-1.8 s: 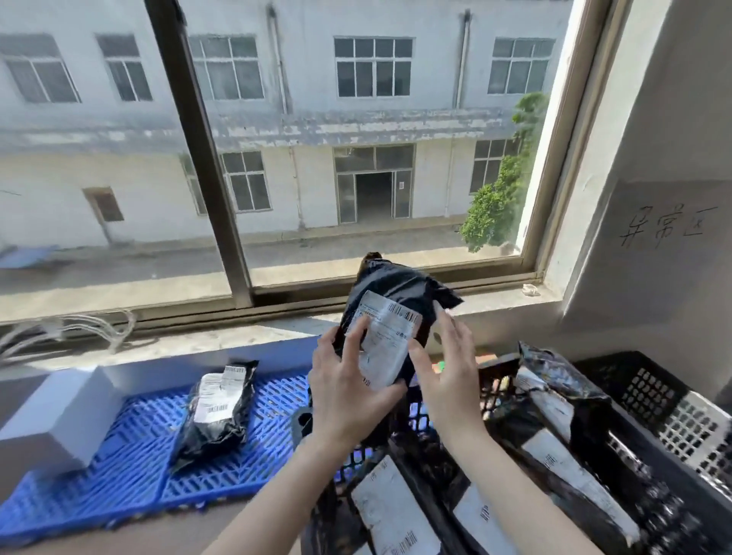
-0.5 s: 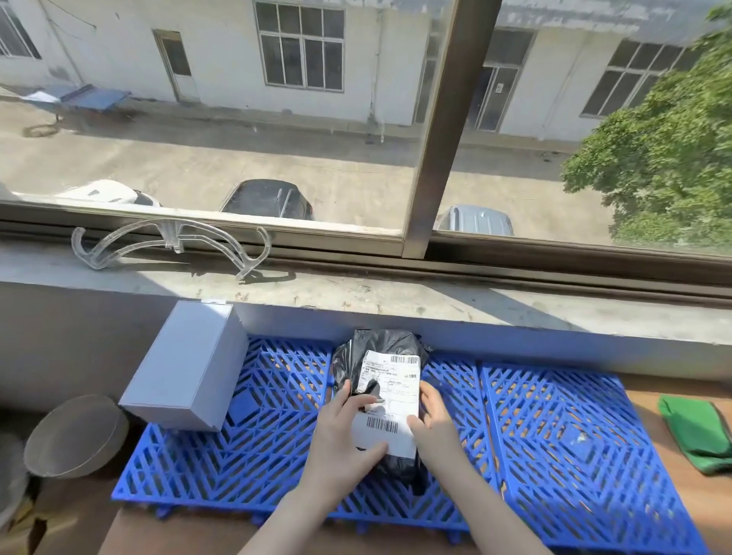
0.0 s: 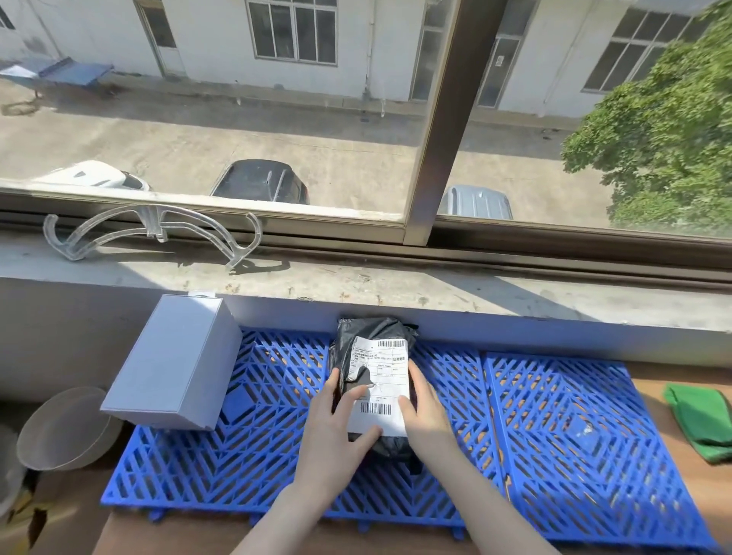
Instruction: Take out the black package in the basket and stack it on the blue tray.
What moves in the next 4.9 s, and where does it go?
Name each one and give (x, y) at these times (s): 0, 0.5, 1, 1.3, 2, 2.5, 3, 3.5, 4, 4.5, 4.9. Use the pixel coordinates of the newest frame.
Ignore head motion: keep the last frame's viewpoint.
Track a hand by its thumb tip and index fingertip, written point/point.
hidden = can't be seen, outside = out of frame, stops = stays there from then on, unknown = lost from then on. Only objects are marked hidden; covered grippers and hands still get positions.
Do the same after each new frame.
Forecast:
black package with split label: outside outside outside outside outside outside outside outside (404, 378) (373, 371) (368, 365)
left hand: (379, 427)/(374, 392) (366, 452)/(357, 405) (456, 430)/(447, 393) outside outside outside outside outside (420, 463)/(399, 409) (379, 432)/(361, 376) (377, 411)/(354, 362)
right hand: (401, 396)/(403, 359) (383, 432)/(379, 396) (493, 410)/(487, 374) outside outside outside outside outside (454, 457)/(467, 381) (396, 421)/(405, 362) (391, 400)/(398, 351)

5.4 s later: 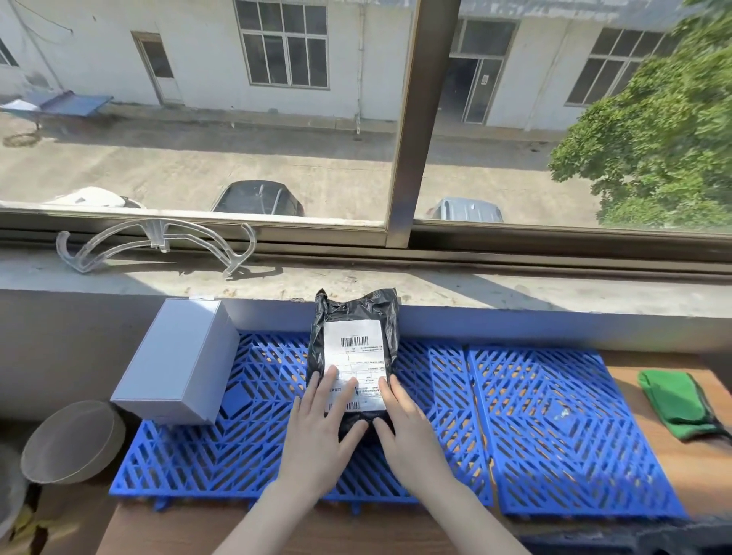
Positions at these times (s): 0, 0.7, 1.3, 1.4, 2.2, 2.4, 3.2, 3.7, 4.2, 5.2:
black package with split label: (356, 357) (325, 326) (325, 326) (325, 326) (325, 326) (325, 326) (325, 326) (325, 326) hidden hidden
large black package: outside outside outside outside outside outside outside (427, 322) (348, 364) (362, 363)
left hand: (362, 420)/(353, 376) (728, 460)/(703, 400) outside outside outside outside outside (432, 332)/(386, 274) (333, 385)/(313, 340) (343, 382)/(330, 338)
right hand: (376, 413)/(380, 373) outside/(731, 406) outside outside outside outside outside (479, 364)/(480, 287) (380, 387)/(378, 338) (377, 382)/(394, 346)

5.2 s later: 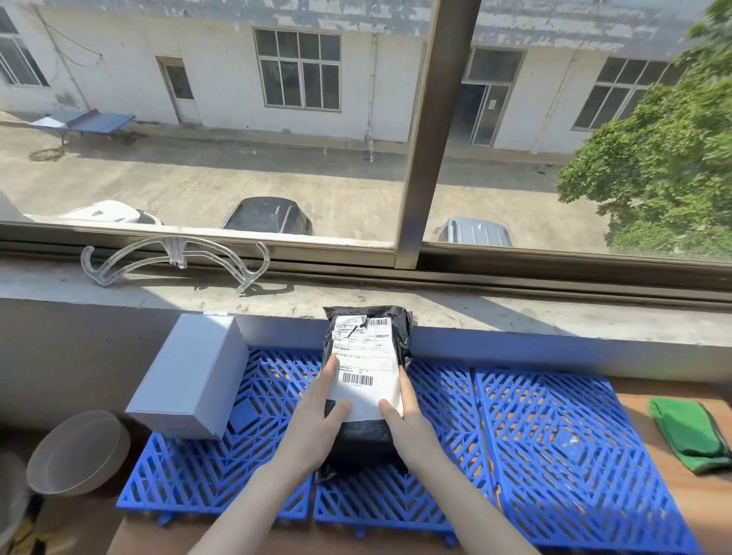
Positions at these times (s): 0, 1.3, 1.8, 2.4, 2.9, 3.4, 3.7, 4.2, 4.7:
small black package: outside outside outside outside outside outside outside outside (515, 394)
left hand: (347, 398)/(336, 354) outside outside outside outside outside outside outside (515, 439)/(496, 385)
right hand: (380, 399)/(398, 363) outside outside outside outside outside outside outside (532, 441)/(527, 400)

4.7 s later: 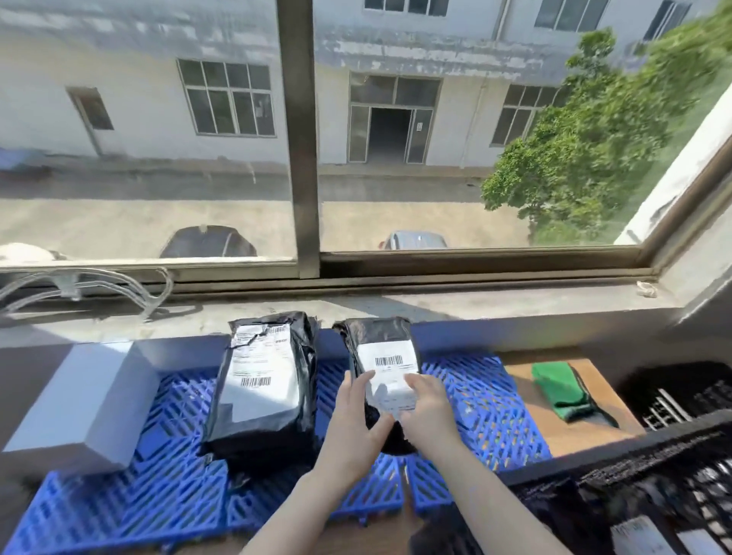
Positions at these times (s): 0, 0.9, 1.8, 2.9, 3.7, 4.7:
small black package: (385, 375) (364, 395) (365, 385) (365, 392) stops
black package with white label: (640, 532) (640, 532) (640, 532) (640, 532) outside outside
left hand: (388, 413)/(374, 371) (360, 426)/(361, 402) (376, 441)/(370, 410) outside/(626, 490) outside/(568, 517) outside
right hand: (405, 414)/(406, 381) (389, 434)/(389, 404) (391, 418)/(399, 393) (704, 508)/(685, 482) outside/(617, 549) outside

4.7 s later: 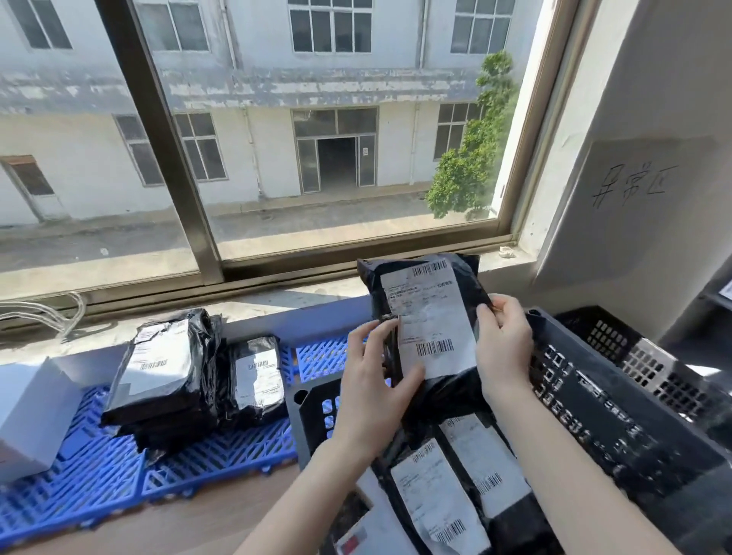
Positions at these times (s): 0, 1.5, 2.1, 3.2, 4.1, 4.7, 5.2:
black package with white label: (427, 326) (257, 380) (254, 378) (250, 360) stops
crumpled black package: (437, 500) (437, 500) (437, 500) (437, 500) (425, 513) (457, 482) (497, 382)
left hand: (420, 365)/(402, 321) (246, 419)/(246, 385) (258, 423)/(260, 392) (340, 329)/(345, 308) (421, 500)/(422, 418) (452, 457)/(437, 390) (462, 382)/(446, 337)
right hand: (484, 304)/(480, 297) (258, 401)/(263, 369) (271, 385)/(268, 365) (383, 315)/(376, 308) (429, 483)/(434, 447) (464, 432)/(459, 424) (518, 350)/(517, 336)

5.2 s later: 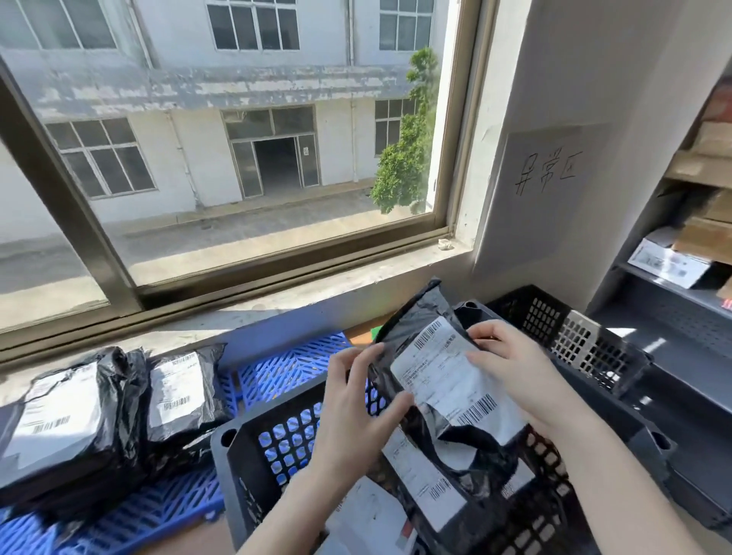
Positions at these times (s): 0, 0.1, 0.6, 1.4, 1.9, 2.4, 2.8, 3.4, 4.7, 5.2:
crumpled black package: (448, 383) (434, 362) (269, 333) (186, 409) (186, 404) (176, 398) (181, 394) stops
flat black package: (429, 483) (429, 483) hidden hidden hidden hidden hidden (443, 483) (473, 362) (304, 286)
left hand: (410, 394)/(388, 345) (387, 377)/(365, 333) (232, 363)/(210, 333) (175, 444)/(171, 412) (180, 441)/(178, 411) (191, 454)/(188, 440) (187, 380)/(189, 362) (420, 456)/(402, 397) (502, 422)/(477, 360) (328, 335)/(296, 283)
right hand: (464, 349)/(461, 334) (452, 333)/(450, 316) (300, 308)/(301, 296) (194, 414)/(206, 376) (193, 396)/(211, 363) (189, 402)/(171, 391) (216, 340)/(211, 332) (438, 412)/(436, 391) (495, 380)/(501, 338) (330, 317)/(332, 272)

